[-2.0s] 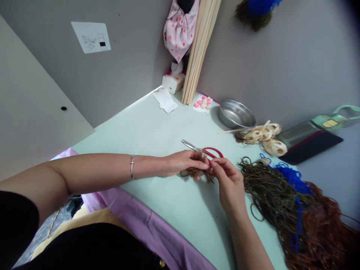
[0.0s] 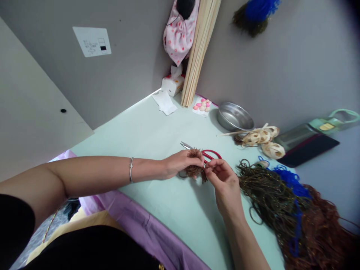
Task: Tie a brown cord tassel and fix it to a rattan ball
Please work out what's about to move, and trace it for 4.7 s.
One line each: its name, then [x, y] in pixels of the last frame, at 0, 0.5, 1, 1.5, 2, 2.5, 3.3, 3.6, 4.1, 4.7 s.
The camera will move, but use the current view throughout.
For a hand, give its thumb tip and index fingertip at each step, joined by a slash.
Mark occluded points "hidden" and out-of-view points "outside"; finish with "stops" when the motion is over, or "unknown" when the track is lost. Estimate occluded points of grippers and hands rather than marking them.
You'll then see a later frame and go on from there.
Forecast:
right hand: [205, 167]/[209, 165] [203, 167]/[206, 164] [206, 166]/[209, 162] [206, 166]/[210, 162] [216, 162]/[215, 163] [209, 164]/[209, 166] [207, 168]/[209, 166] [205, 168]/[210, 167] [209, 164]/[206, 172] [206, 168]/[208, 165]

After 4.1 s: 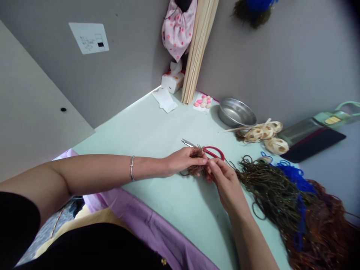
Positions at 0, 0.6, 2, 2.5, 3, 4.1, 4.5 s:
brown cord tassel: [197, 163] [197, 165] [197, 158] [197, 163] [195, 155] [197, 163] [197, 164]
left hand: [214, 161]/[206, 162] [210, 165]/[205, 164] [212, 157]/[208, 157] [210, 169]/[205, 165] [209, 153]/[205, 152] [210, 164]/[206, 163] [209, 165]/[206, 165]
right hand: [210, 160]/[207, 168] [208, 164]/[210, 161] [212, 161]/[210, 161] [213, 159]/[212, 164] [210, 161]/[209, 163] [208, 164]/[208, 164] [208, 162]/[208, 172]

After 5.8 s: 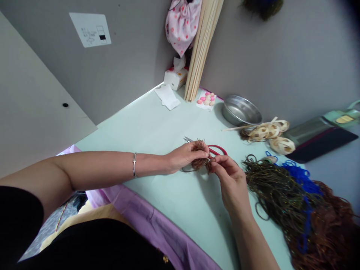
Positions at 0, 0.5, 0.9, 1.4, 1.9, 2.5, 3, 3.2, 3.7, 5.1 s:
brown cord tassel: [200, 155] [200, 159] [200, 160] [201, 165] [201, 164] [200, 159] [200, 162] [200, 163] [200, 160] [202, 159]
left hand: [211, 154]/[208, 154] [210, 157]/[206, 158] [215, 158]/[209, 159] [214, 162]/[210, 166] [215, 161]/[209, 165] [212, 156]/[207, 161] [214, 160]/[209, 162] [212, 159]/[209, 163] [211, 157]/[207, 161] [218, 155]/[212, 156]
right hand: [212, 162]/[213, 162] [221, 160]/[220, 161] [209, 163]/[209, 165] [211, 164]/[214, 158] [213, 161]/[211, 167] [210, 162]/[211, 168] [213, 161]/[210, 166] [213, 161]/[209, 164] [212, 160]/[213, 161] [209, 163]/[208, 164]

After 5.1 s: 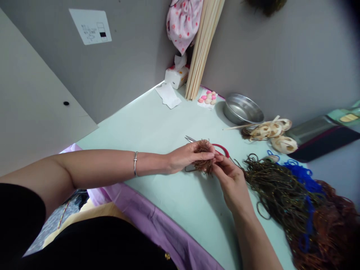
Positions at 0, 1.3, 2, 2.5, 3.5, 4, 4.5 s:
left hand: [220, 154]/[214, 155] [217, 158]/[212, 160] [217, 163]/[212, 161] [220, 157]/[211, 157] [216, 157]/[209, 157] [222, 167]/[214, 165] [219, 161]/[212, 159]
right hand: [210, 162]/[209, 163] [214, 160]/[215, 162] [212, 161]/[214, 164] [215, 160]/[215, 162] [215, 168]/[213, 171] [232, 155]/[221, 158] [218, 160]/[213, 166]

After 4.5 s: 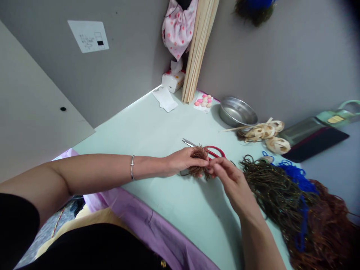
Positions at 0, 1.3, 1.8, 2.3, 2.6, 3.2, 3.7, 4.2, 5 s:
right hand: [214, 163]/[210, 168] [207, 165]/[208, 165] [209, 165]/[212, 163] [210, 162]/[208, 163] [208, 164]/[211, 165] [222, 158]/[215, 159] [207, 166]/[207, 166] [217, 160]/[212, 159] [226, 158]/[225, 162]

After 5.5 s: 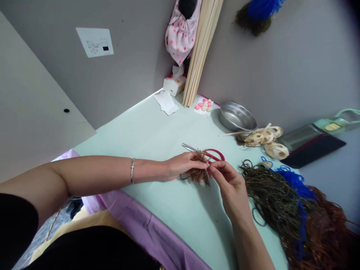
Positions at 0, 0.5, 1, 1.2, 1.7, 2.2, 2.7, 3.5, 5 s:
brown cord tassel: [198, 167] [197, 165] [199, 160] [199, 167] [197, 163] [195, 158] [199, 166] [200, 165] [195, 160]
left hand: [214, 166]/[208, 165] [210, 165]/[206, 162] [214, 159]/[208, 158] [213, 172]/[208, 164] [210, 166]/[207, 162] [212, 157]/[206, 156] [212, 166]/[207, 163] [212, 164]/[209, 162] [204, 164]/[205, 161]

